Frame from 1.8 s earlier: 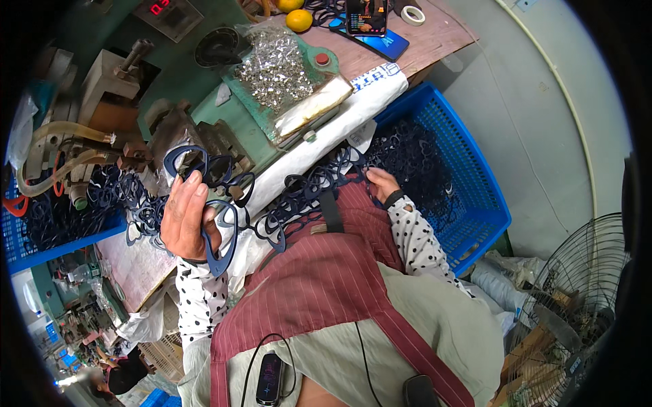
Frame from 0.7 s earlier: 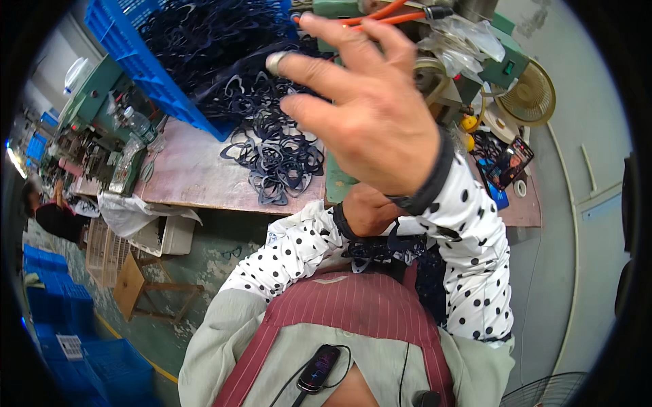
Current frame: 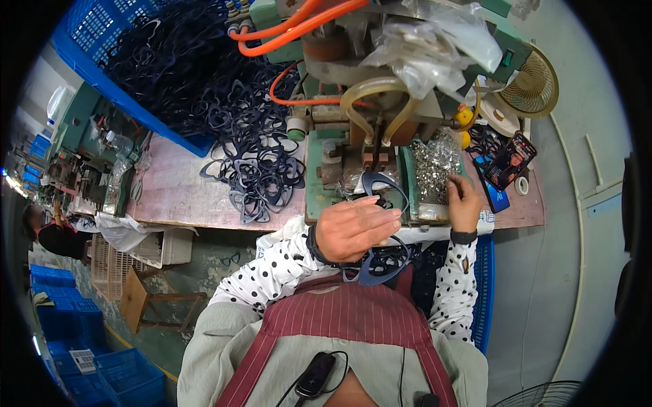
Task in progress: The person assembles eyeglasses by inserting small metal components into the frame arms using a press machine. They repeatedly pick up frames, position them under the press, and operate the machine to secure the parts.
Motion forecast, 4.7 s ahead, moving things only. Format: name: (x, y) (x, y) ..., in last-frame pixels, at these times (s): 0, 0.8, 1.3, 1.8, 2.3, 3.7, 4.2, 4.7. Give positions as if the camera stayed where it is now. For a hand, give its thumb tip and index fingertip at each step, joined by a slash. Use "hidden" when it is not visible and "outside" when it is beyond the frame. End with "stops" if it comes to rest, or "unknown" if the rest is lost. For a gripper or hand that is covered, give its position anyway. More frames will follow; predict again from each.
navy heart-shaped eyeglass frame: (385, 228) (373, 224) (373, 224) (373, 224) (373, 224) (379, 221) hidden hidden
tangled bunch of navy eyeglass frames: hidden hidden hidden (254, 146) (260, 148) (259, 228) (382, 232) (383, 232)
left hand: (380, 237)/(396, 223) (267, 185)/(274, 173) (272, 181)/(282, 177) (237, 131)/(242, 120) (250, 144)/(250, 141) (259, 246)/(238, 237) (382, 239)/(395, 226) (387, 235)/(398, 222)
right hand: (448, 186)/(451, 178) (453, 178)/(453, 173) (440, 175)/(441, 167) (386, 179)/(404, 155) (374, 172)/(398, 145) (379, 220)/(387, 210) (431, 219)/(435, 202) (443, 176)/(449, 169)

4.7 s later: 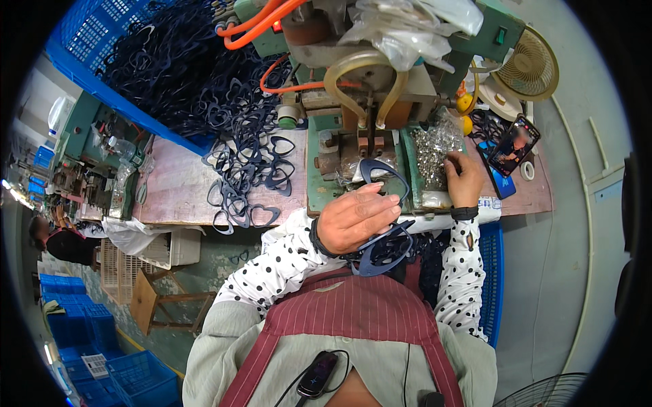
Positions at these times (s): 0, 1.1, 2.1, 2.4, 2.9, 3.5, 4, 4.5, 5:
tangled bunch of navy eyeglass frames: (383, 221) (371, 220) (366, 237) (361, 217) (370, 224) (366, 217) stops
left hand: (387, 223)/(396, 209) (391, 255)/(393, 234) (354, 242)/(355, 229) (363, 239)/(367, 230) (376, 250)/(389, 225) (369, 196)/(382, 227) (378, 187)/(392, 222) (379, 186)/(392, 223) (374, 184)/(389, 214)
right hand: (444, 163)/(450, 155) (448, 163)/(450, 159) (372, 158)/(391, 133) (404, 167)/(407, 155) (392, 196)/(392, 191) (389, 168)/(406, 173) (383, 166)/(401, 152) (456, 158)/(461, 157) (460, 166)/(463, 162)

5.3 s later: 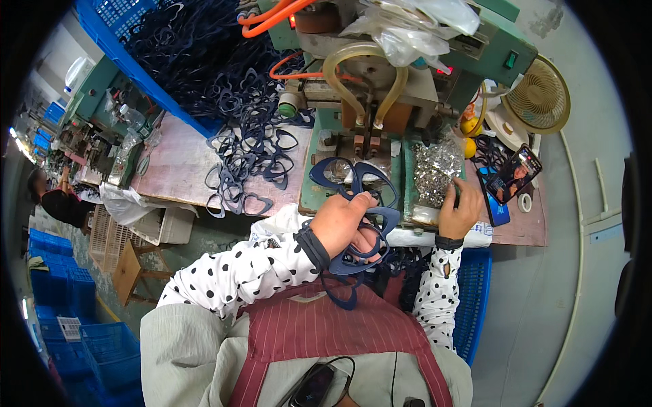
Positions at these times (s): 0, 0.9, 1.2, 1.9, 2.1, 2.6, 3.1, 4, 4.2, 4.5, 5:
tangled bunch of navy eyeglass frames: (357, 222) (358, 224) (356, 223) (371, 219) (370, 219) (367, 220) (370, 219) stops
left hand: (365, 192)/(374, 209) (374, 201)/(391, 213) (369, 200)/(388, 213) (360, 211)/(370, 201) (361, 211)/(369, 202) (361, 210)/(367, 199) (359, 215)/(364, 205) (358, 211)/(365, 203) (331, 204)/(343, 192) (332, 213)/(349, 210) (377, 222)/(386, 193)
right hand: (450, 186)/(454, 181) (374, 164)/(379, 145) (373, 165)/(376, 144) (374, 163)/(378, 142) (380, 163)/(384, 145) (388, 189)/(392, 173) (428, 188)/(422, 180) (436, 184)/(441, 185) (444, 180)/(448, 182) stops

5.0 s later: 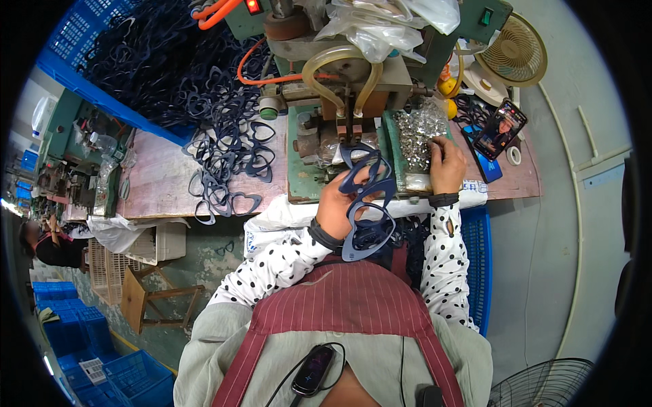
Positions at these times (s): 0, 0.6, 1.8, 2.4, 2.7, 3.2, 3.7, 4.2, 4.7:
tangled bunch of navy eyeglass frames: (368, 200) (379, 218) (268, 138) (280, 177) (297, 184) (360, 215) (382, 211) (391, 198) (390, 182)
left hand: (373, 198)/(376, 168) (377, 208)/(388, 191) (261, 106)/(271, 89) (261, 149)/(279, 136) (283, 173)/(293, 148) (333, 267)/(350, 267) (308, 204)/(314, 187) (364, 241)/(385, 235) (365, 217)/(384, 205)
right hand: (434, 144)/(436, 141) (422, 151)/(424, 146) (355, 140)/(380, 112) (355, 178)/(367, 159) (338, 224)/(336, 220) (385, 249)/(404, 244) (407, 249)/(417, 248) (379, 309)/(394, 281) (450, 152)/(454, 143)

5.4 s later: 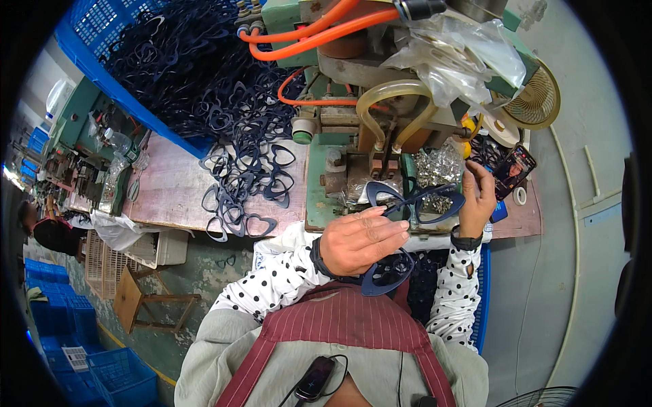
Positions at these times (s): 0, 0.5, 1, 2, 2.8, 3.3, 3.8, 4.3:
navy heart-shaped eyeglass frame: hidden hidden (280, 178) (280, 161) (290, 137) (386, 237) (386, 239) (384, 234)
left hand: (386, 249)/(402, 236) (387, 248)/(402, 235) (287, 236)/(284, 233) (296, 168)/(289, 152) (298, 145)/(305, 133) (381, 248)/(400, 234) (383, 250)/(401, 236) (255, 217)/(257, 207)
right hand: (465, 172)/(469, 165) (442, 194)/(448, 185) (441, 186)/(448, 184) (444, 188)/(449, 182) (379, 185)/(403, 158) (435, 173)/(449, 157) (440, 201)/(447, 197) (453, 186)/(453, 182)

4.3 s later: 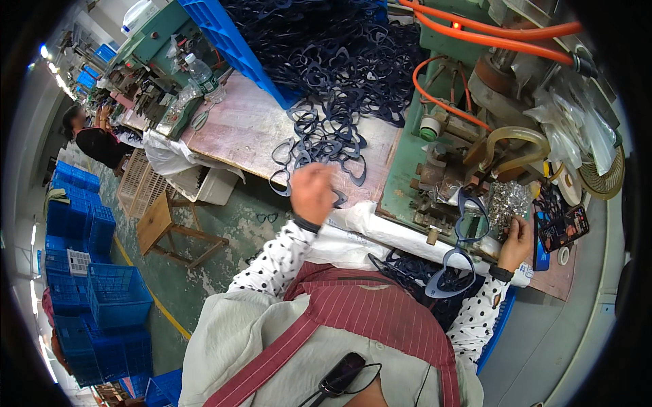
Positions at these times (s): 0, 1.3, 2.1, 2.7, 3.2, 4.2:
navy heart-shaped eyeglass frame: hidden (412, 196) (452, 248) (457, 245) (457, 245) hidden
navy heart-shaped eyeglass frame: (282, 168) (282, 168) (282, 168) (282, 168) (293, 145) (435, 191)
left hand: (328, 182)/(334, 173) (414, 199)/(434, 189) (450, 258)/(471, 248) (305, 170)/(308, 159) (297, 147)/(292, 146) (434, 192)/(450, 179)
right hand: (515, 221)/(516, 217) (468, 189)/(491, 174) (507, 230)/(515, 225) (515, 224)/(515, 223) (509, 218)/(510, 215) (465, 191)/(489, 173)

